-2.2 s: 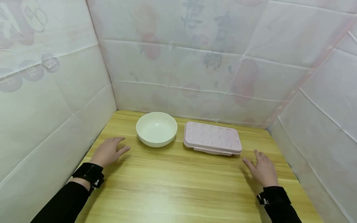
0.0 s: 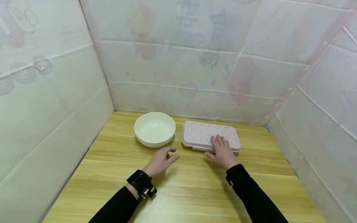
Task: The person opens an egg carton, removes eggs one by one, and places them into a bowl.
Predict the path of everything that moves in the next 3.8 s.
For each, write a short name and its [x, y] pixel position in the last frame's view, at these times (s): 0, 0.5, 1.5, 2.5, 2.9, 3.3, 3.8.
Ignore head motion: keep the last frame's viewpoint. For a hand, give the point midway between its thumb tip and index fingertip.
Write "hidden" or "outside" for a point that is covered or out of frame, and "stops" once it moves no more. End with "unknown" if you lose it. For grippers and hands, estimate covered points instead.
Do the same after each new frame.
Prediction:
left hand: [175, 153] [174, 148] [177, 141] [181, 141] [181, 140] [180, 141] [178, 142]

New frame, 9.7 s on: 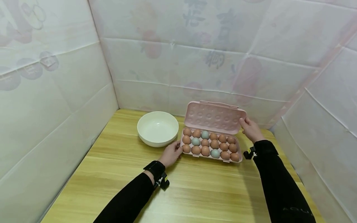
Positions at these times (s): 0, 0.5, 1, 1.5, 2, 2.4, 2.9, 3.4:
left hand: [180, 145] [180, 145] [179, 145] [179, 145] [181, 147] [186, 148] [186, 149] [187, 145]
right hand: [241, 116] [241, 118] [246, 122] [245, 130] [236, 148] [235, 156] [226, 158] [221, 155]

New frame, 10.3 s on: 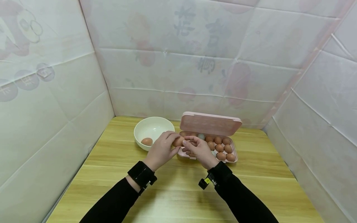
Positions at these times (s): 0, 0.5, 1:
brown egg: [178, 141] [167, 139] [163, 138]
left hand: [177, 143] [166, 140] [161, 139]

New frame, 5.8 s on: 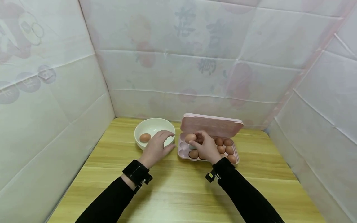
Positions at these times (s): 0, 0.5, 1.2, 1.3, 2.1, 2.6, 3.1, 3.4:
brown egg: [190, 138] [186, 143] [183, 146] [183, 146] [182, 148] [178, 143] [161, 134] [161, 136]
left hand: [172, 141] [179, 146] [182, 150] [182, 150] [182, 150] [177, 145] [160, 135] [160, 136]
right hand: [189, 139] [186, 143] [184, 145] [184, 146] [182, 148] [185, 146] [190, 149] [191, 151]

